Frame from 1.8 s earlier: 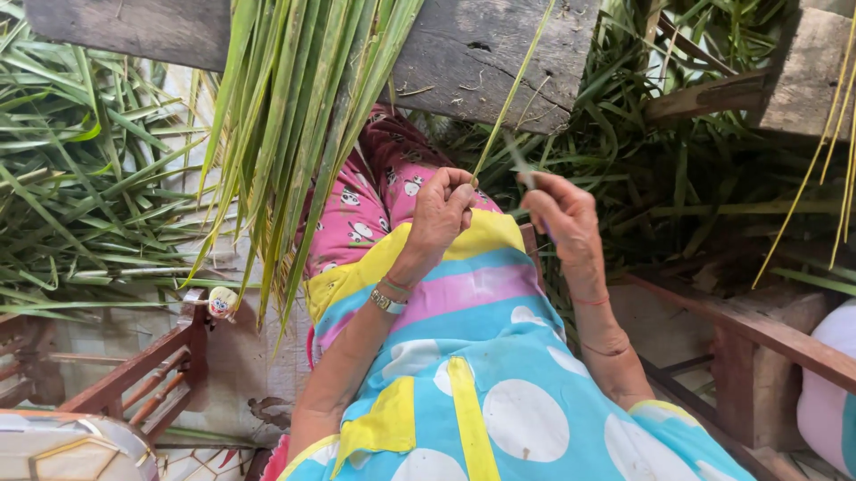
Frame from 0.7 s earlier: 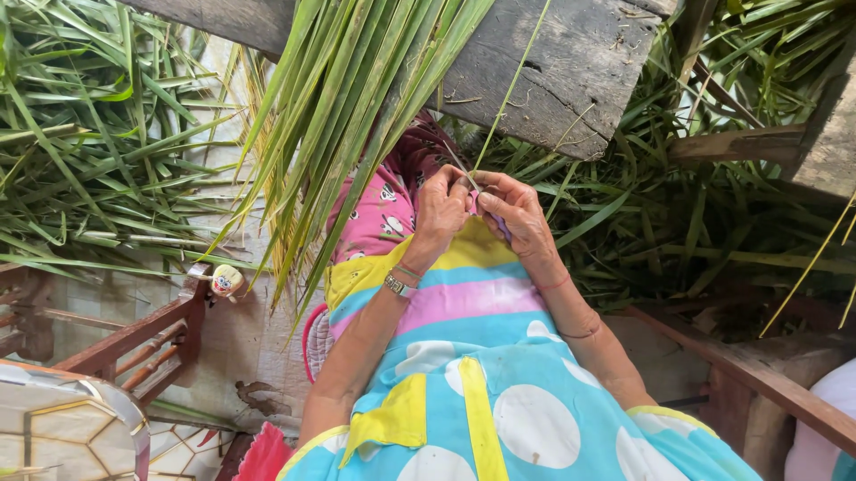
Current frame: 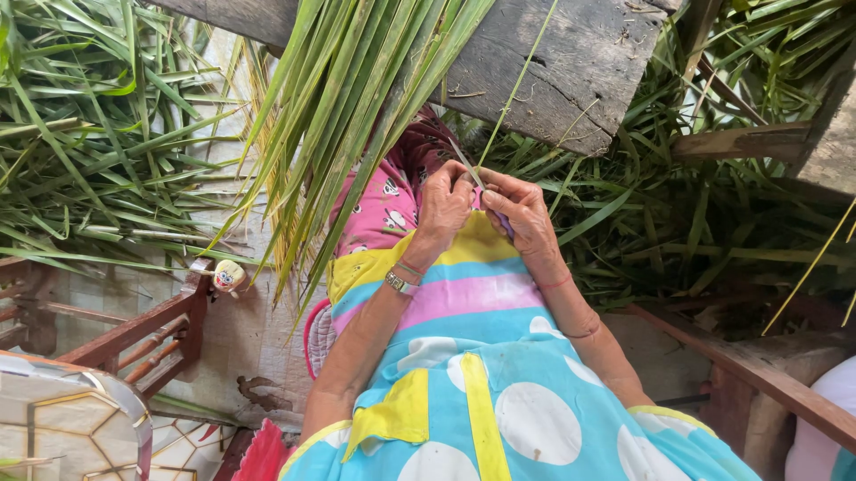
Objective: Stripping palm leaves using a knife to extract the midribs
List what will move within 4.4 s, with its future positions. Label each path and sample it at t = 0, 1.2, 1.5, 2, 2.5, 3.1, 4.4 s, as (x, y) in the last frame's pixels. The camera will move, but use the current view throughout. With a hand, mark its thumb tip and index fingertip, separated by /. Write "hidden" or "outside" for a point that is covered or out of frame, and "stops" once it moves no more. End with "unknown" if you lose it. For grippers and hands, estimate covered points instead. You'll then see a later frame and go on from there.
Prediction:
purple-handled knife: (483, 188) (520, 155) (538, 140) (542, 139) (552, 133) (503, 147) (523, 161)
palm leaf midrib: (516, 87) (508, 116) (523, 115) (520, 116) (524, 118) (543, 67) (487, 164)
left hand: (470, 171)/(476, 176) (433, 231)/(438, 238) (398, 265)/(402, 274) (368, 292)/(364, 306) (371, 280)/(375, 281) (484, 158)/(485, 161) (427, 237)/(428, 243)
right hand: (485, 196)/(481, 172) (516, 121)/(514, 101) (538, 107)/(537, 86) (540, 109)/(535, 87) (551, 101)/(548, 79) (500, 155)/(504, 129) (517, 142)/(514, 122)

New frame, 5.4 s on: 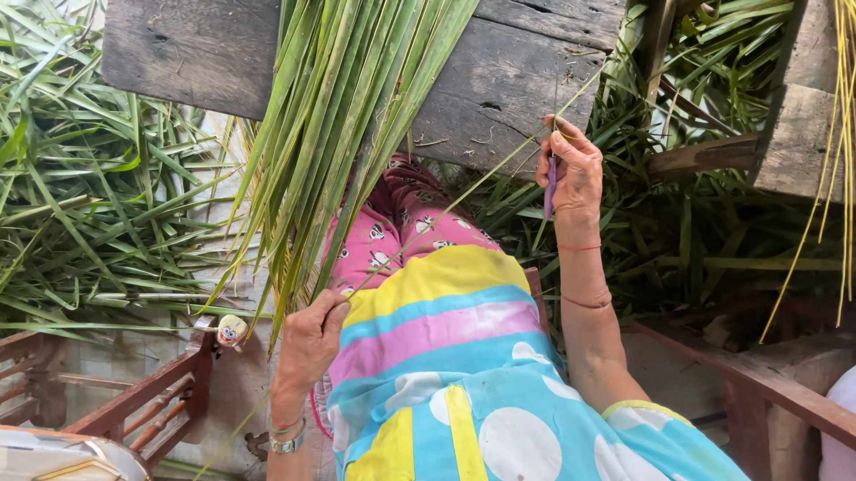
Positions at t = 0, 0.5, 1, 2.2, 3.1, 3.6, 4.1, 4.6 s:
purple-handled knife: (551, 163) (575, 157) (567, 182) (547, 189) (470, 231) (472, 230) (475, 216) (497, 198)
palm leaf midrib: (428, 226) (402, 253) (345, 241) (566, 137) (541, 130) (541, 124) (524, 107) (508, 123)
left hand: (344, 305)/(350, 309) (338, 316)/(337, 323) (350, 248)/(355, 255) (424, 248)/(431, 249) (463, 226)/(464, 230) (466, 222)/(467, 223) (465, 219)/(470, 220) (446, 247)/(453, 248)
right hand: (551, 133)/(549, 118) (579, 124)/(577, 108) (568, 143)/(568, 125) (539, 161)/(534, 146) (471, 242)/(464, 211) (471, 238)/(467, 210) (473, 224)/(470, 200) (492, 174)/(485, 157)

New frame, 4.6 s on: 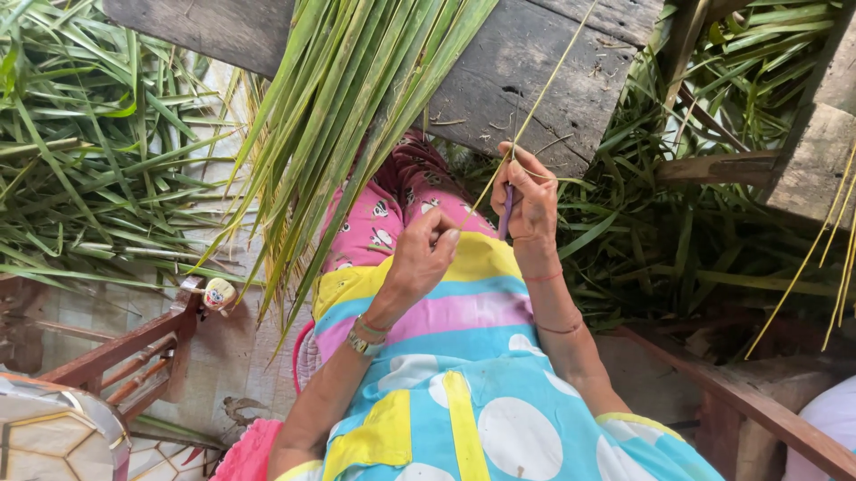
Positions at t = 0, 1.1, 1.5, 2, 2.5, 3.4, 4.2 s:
purple-handled knife: (510, 190) (501, 193) (520, 182) (505, 202) (537, 185) (620, 223) (659, 255)
palm leaf midrib: (532, 112) (522, 135) (441, 217) (483, 194) (419, 250) (386, 217) (477, 203)
left hand: (453, 234)/(459, 236) (448, 212)/(450, 216) (389, 258)/(393, 261) (475, 204)/(474, 209) (412, 261)/(412, 265) (369, 236)/(377, 243) (468, 209)/(470, 211)
right hand: (508, 165)/(502, 146) (504, 165)/(501, 147) (526, 151)/(521, 138) (510, 174)/(503, 158) (544, 161)/(538, 146) (622, 190)/(632, 203) (649, 242)/(662, 238)

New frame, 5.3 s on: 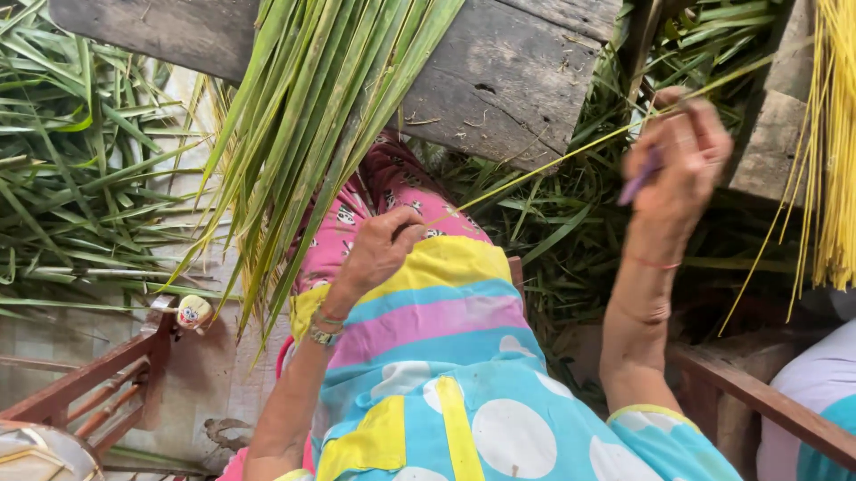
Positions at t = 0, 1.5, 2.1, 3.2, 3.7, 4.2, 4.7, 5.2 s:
purple-handled knife: (650, 163) (483, 195) (532, 173) (500, 177) (541, 169) (456, 213) (501, 179) (536, 165)
palm leaf midrib: (588, 147) (563, 104) (563, 115) (558, 113) (556, 109) (555, 98) (548, 114) (561, 126)
left hand: (426, 229)/(424, 237) (456, 214)/(458, 221) (413, 249)/(418, 257) (413, 245)/(416, 244) (404, 235)/(407, 241) (445, 204)/(446, 218) (426, 230)/(428, 240) (359, 262)/(366, 263)
right hand: (664, 116)/(652, 105) (481, 201)/(476, 184) (529, 162)/(522, 145) (495, 182)/(491, 166) (528, 140)/(526, 120) (449, 222)/(453, 199) (496, 181)/(489, 162) (532, 161)/(524, 143)

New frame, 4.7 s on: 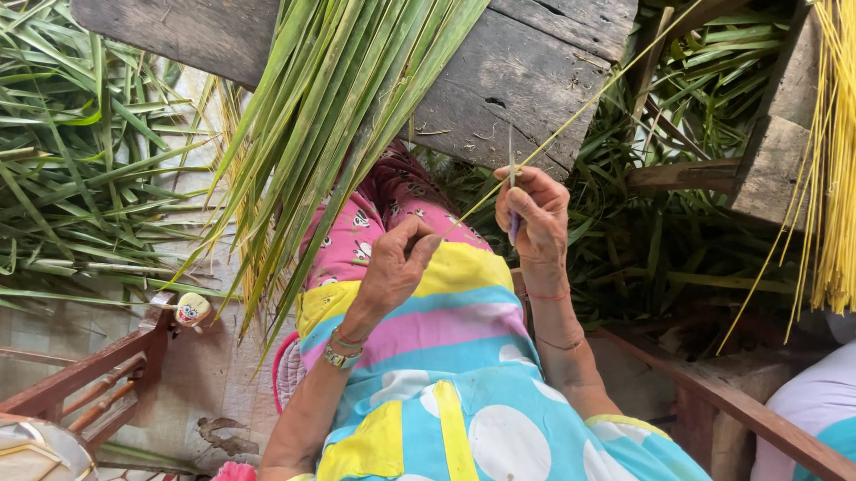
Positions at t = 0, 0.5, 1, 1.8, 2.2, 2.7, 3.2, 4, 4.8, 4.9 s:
purple-handled knife: (512, 190) (548, 178) (482, 202) (533, 182) (528, 180) (490, 196) (517, 187) (553, 169) (475, 205) (483, 201)
palm leaf midrib: (562, 128) (574, 140) (572, 122) (555, 140) (552, 139) (517, 154) (479, 200) (463, 209) (510, 152) (499, 166)
left hand: (435, 237)/(437, 247) (367, 266)/(373, 267) (422, 242)/(433, 236) (358, 279)/(368, 276) (353, 276)/(361, 273) (428, 240)/(436, 245) (393, 275)/(399, 281) (336, 293)/(342, 301) (426, 248)/(431, 251) (421, 253)/(427, 258)
right hand: (508, 192)/(500, 172) (544, 174)/(537, 155) (480, 206)/(477, 186) (532, 170)/(524, 154) (523, 171)/(517, 154) (487, 201)/(481, 181) (514, 182)/(505, 164) (554, 160)/(543, 143) (470, 215)/(465, 194) (479, 207)/(474, 186)

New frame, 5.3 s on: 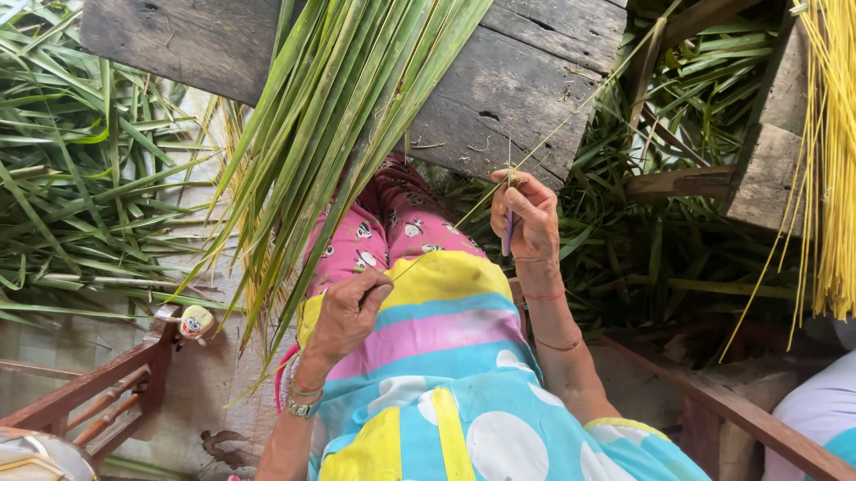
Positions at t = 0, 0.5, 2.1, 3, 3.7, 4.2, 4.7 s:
purple-handled knife: (510, 198) (526, 188) (515, 222) (494, 225) (478, 213) (483, 219) (488, 223)
palm leaf midrib: (461, 220) (449, 220) hidden hidden (445, 203) (459, 207) (463, 206)
left hand: (386, 283)/(391, 291) (341, 297)/(347, 300) unknown
right hand: (506, 192)/(498, 174) (524, 178)/(515, 162) (519, 194)/(518, 182) (490, 230)/(483, 216) (473, 203)/(472, 200) (477, 219)/(469, 216) (483, 224)/(477, 222)

